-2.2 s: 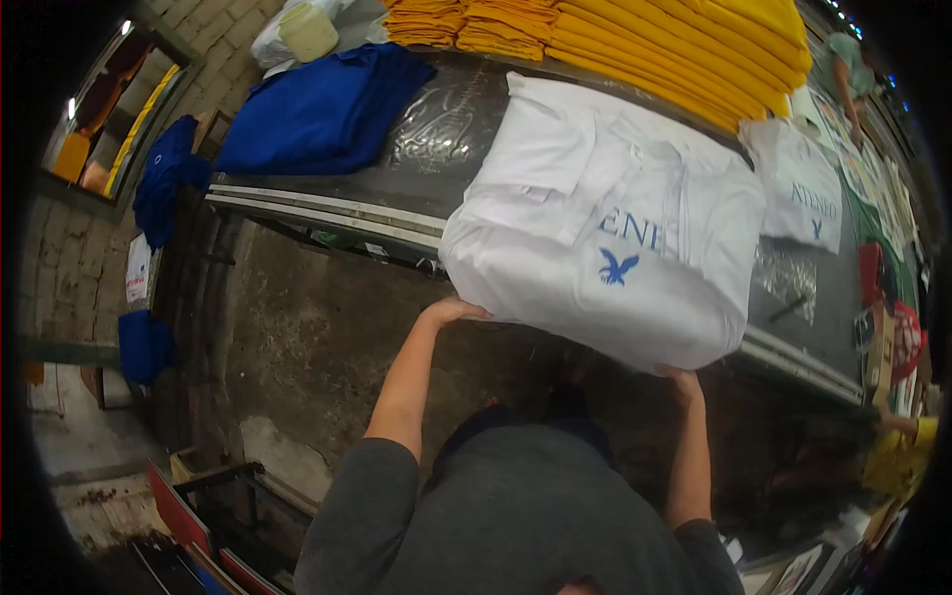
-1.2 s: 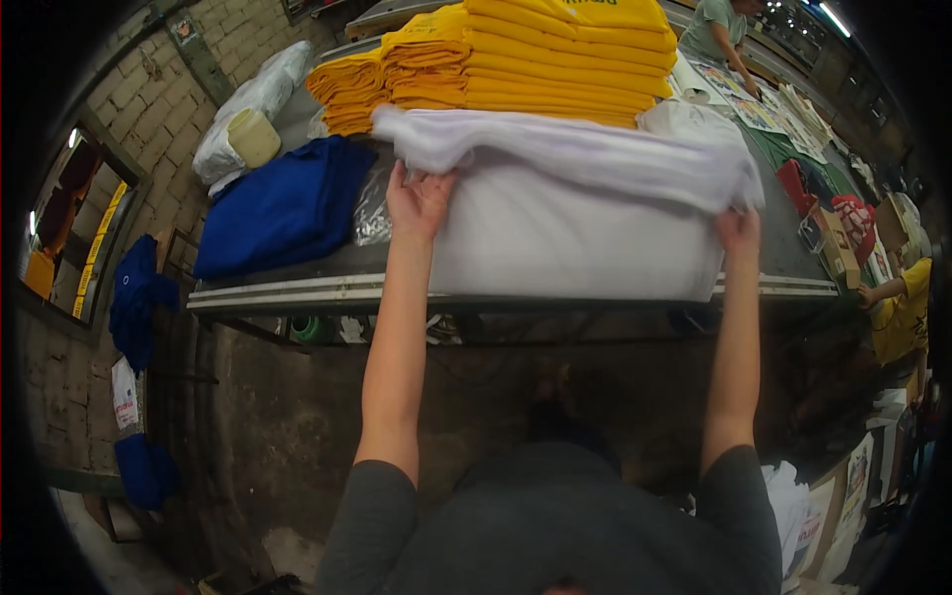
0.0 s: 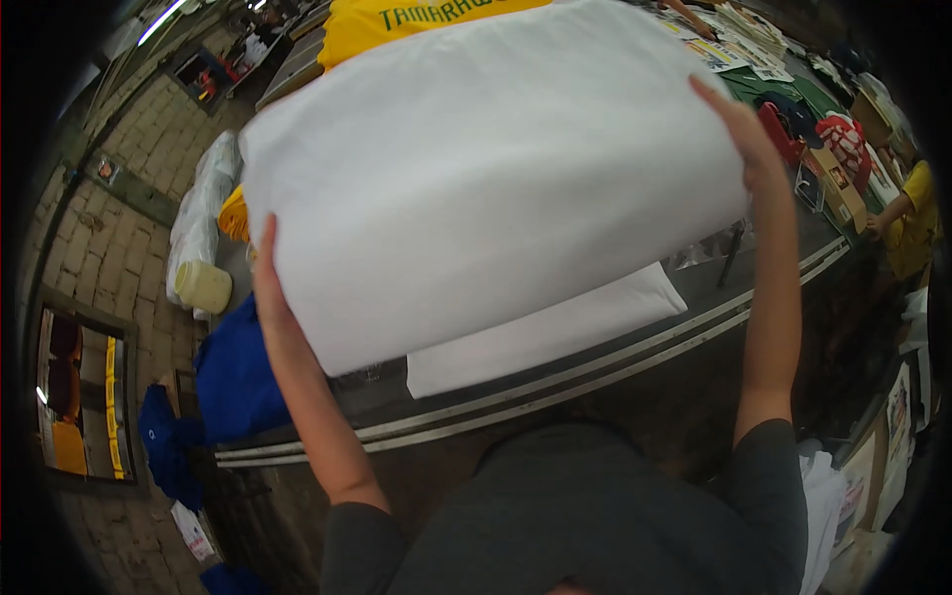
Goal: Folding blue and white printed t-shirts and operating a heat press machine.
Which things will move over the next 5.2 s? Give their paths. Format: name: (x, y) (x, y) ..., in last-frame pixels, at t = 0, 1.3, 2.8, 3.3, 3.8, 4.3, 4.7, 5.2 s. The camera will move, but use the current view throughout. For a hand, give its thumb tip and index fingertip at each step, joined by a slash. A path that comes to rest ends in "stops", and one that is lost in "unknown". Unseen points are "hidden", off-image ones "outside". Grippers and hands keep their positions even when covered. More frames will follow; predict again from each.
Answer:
folded stack of white t-shirts: (498, 186) (496, 413) stops
loose pile of white t-shirts: (818, 513) (818, 513) (766, 550) (723, 581) (764, 554) stops
white Ateneo t-shirt: hidden hidden hidden (775, 584) (753, 574) outside outside outside
left hand: (282, 219)/(314, 211) (435, 261)/(415, 240) (826, 497)/(831, 470) outside (811, 534)/(818, 529) outside outside outside
right hand: (690, 85)/(682, 116) (638, 384)/(654, 364) outside outside (622, 593)/(622, 585) outside outside outside

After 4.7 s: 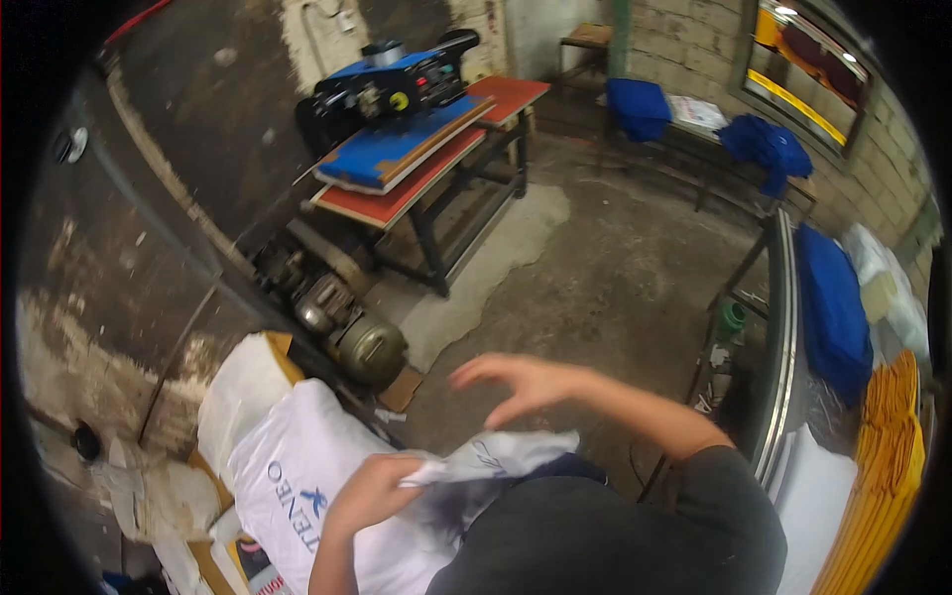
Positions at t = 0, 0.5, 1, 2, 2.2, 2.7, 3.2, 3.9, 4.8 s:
white Ateneo t-shirt: (469, 476) (500, 386) (536, 168) (441, 160) (421, 158) (406, 146) (429, 139) (467, 140) (464, 166)
blue heat press head: (394, 107) (394, 107) (394, 107) (394, 107) (394, 107) (395, 118) (421, 96) (456, 79) (446, 58)
left hand: (424, 489)/(427, 474) (394, 385)/(394, 374) (336, 172)/(338, 162) (324, 223)/(320, 215) (323, 223)/(319, 218) (333, 189)/(333, 189) (357, 192)/(356, 195) (425, 155)/(414, 148) (343, 190)/(337, 186)
right hand: (494, 425)/(470, 393) (571, 370)/(554, 355) (632, 126)/(623, 116) (493, 106)/(491, 98) (458, 105)/(455, 96) (450, 113)/(449, 107) (478, 95)/(479, 94) (524, 78)/(522, 78) (553, 45)/(554, 45)

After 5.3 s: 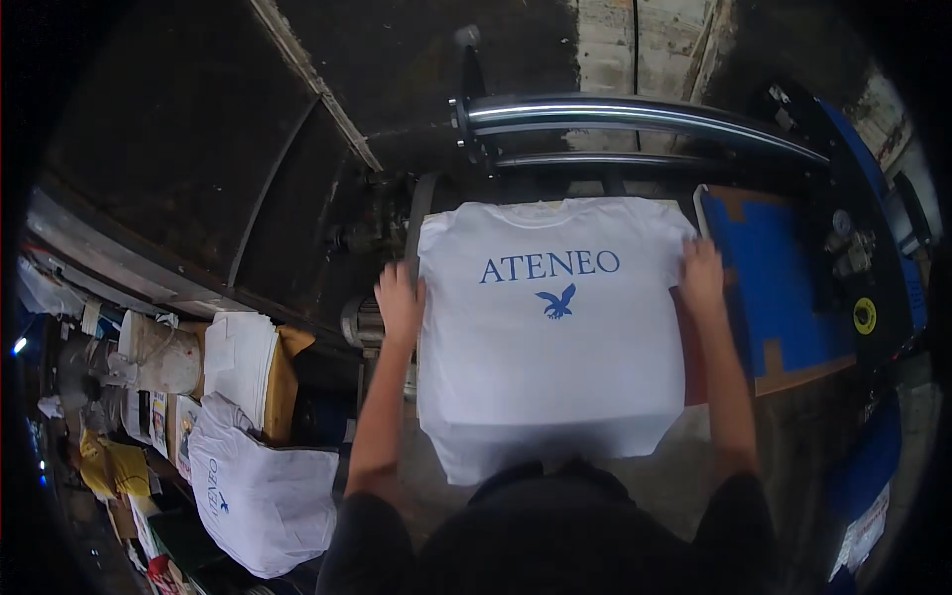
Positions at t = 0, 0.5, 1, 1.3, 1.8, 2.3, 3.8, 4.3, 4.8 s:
white Ateneo t-shirt: (553, 327) (557, 323) (556, 333) (538, 349) stops
blue heat press head: (833, 260) (833, 260) (833, 260) (833, 260) (833, 260) (851, 262) (686, 235) (579, 215) (579, 215)
left hand: (420, 283)/(404, 268) (427, 384)/(418, 386) (466, 359)/(451, 332) (498, 279)/(496, 254) (470, 258)/(457, 235) (453, 367)/(440, 342) (419, 436)/(405, 422) (424, 479)/(422, 470) (438, 480)/(439, 476)
right hand: (685, 262)/(692, 243) (691, 382)/(697, 386) (655, 358)/(665, 340) (583, 278)/(579, 256) (628, 264)/(628, 235) (852, 378)/(868, 364) (780, 417)/(805, 393) (693, 411)/(763, 391) (623, 409)/(705, 378)

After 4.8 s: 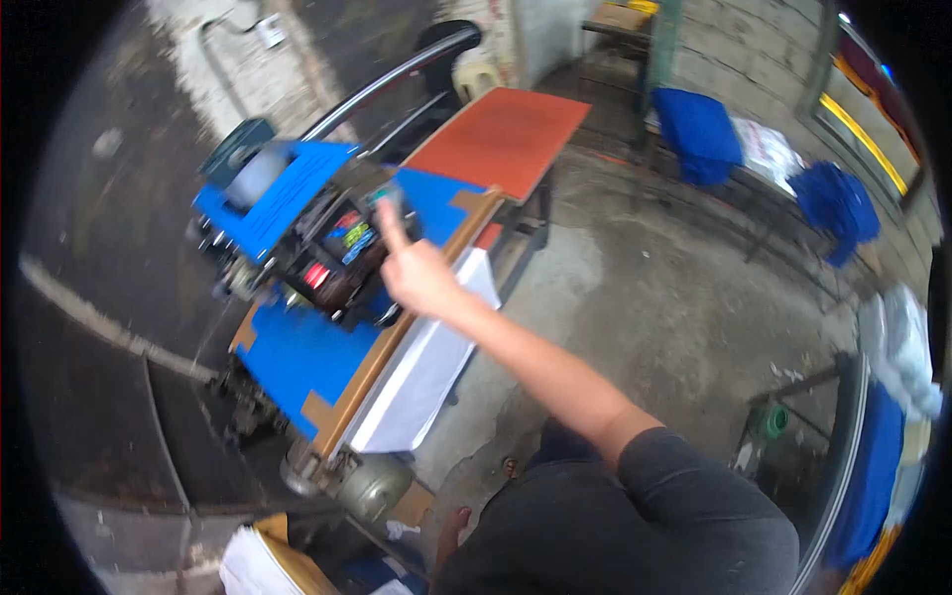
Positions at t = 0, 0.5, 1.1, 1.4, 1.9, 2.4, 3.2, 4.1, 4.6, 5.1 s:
pile of blue t-shirts: (696, 134) (696, 134) (696, 134) (696, 134) (696, 134) (700, 137) (732, 109) (688, 150) (687, 145) (706, 124)
left hand: (471, 511)/(472, 510) (491, 451)/(488, 450) (562, 346)/(557, 353) (579, 305)/(576, 312) (614, 200)/(610, 204) (655, 176)/(651, 185) (697, 117)/(708, 123) (655, 125)/(648, 135) (634, 120)/(627, 130) (699, 106)/(700, 106)
right hand: (393, 262)/(395, 196) (424, 300)/(417, 232) (652, 255)/(644, 232) (677, 199)/(675, 186) (721, 170)/(713, 184) (709, 145)/(699, 152) (766, 77)/(760, 68) (726, 177)/(731, 180) (695, 135)/(698, 121) (775, 206)/(776, 211)

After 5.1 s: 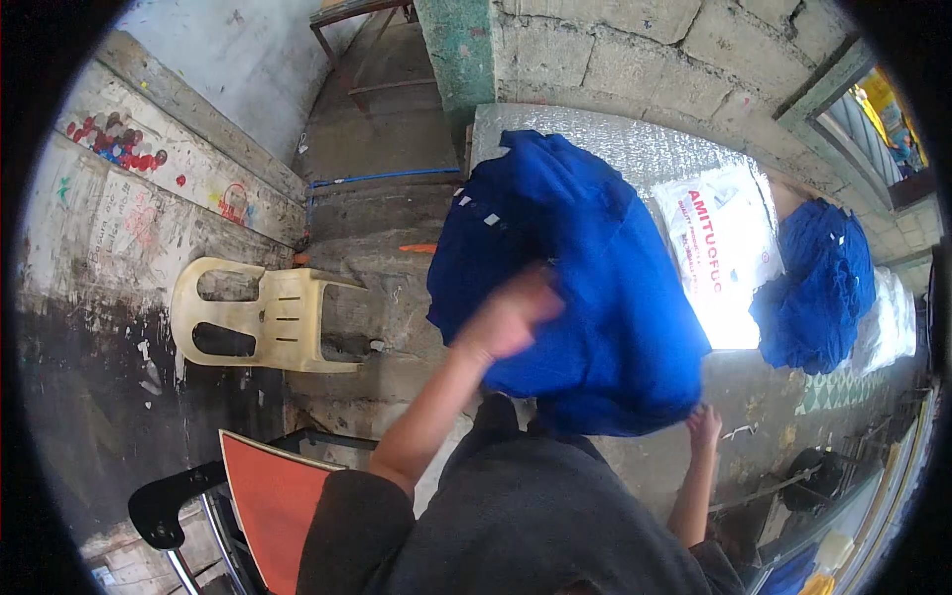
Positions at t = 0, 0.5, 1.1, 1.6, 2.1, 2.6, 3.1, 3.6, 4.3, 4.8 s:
pile of blue t-shirts: (565, 290) (544, 265) stops
blue Ateneo t-shirt: hidden (554, 288) (586, 379) (503, 434) (484, 477) outside outside (301, 551) (317, 531) (312, 537)
left hand: (544, 311)/(547, 291) (478, 259)/(467, 245) (583, 433)/(589, 412) (367, 500)/(360, 491) (492, 566)/(476, 555) outside outside outside outside (284, 555)/(271, 556)
right hand: (703, 403)/(704, 396) (695, 387)/(693, 384) (620, 365)/(594, 343) (583, 354)/(554, 340) (545, 389)/(547, 377) (380, 471)/(355, 479) (283, 506)/(270, 489) (191, 453)/(185, 441) (314, 471)/(309, 465) (264, 500)/(249, 498)

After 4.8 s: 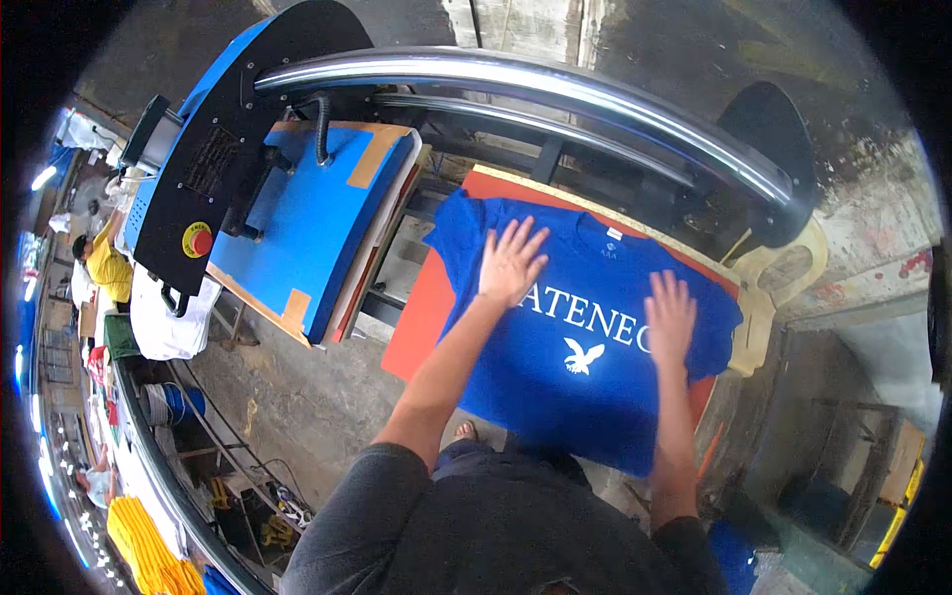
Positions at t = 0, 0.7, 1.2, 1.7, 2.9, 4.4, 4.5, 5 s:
blue heat press head: (245, 186) (245, 186) (245, 186) (204, 183) (372, 294) (565, 348) stops
left hand: (548, 261)/(548, 231) (455, 260)/(434, 233) (341, 461)/(329, 448) (316, 525)/(312, 519) (386, 472)/(386, 460) (368, 487)/(371, 476) (343, 484)/(345, 473) (281, 457)/(283, 450)
right hand: (648, 304)/(655, 277) (646, 265)/(658, 240) (214, 299)/(190, 289) (218, 238)/(212, 219) (363, 420)/(349, 402) (592, 497)/(652, 504) (599, 501)/(656, 510) (303, 310)/(302, 282)

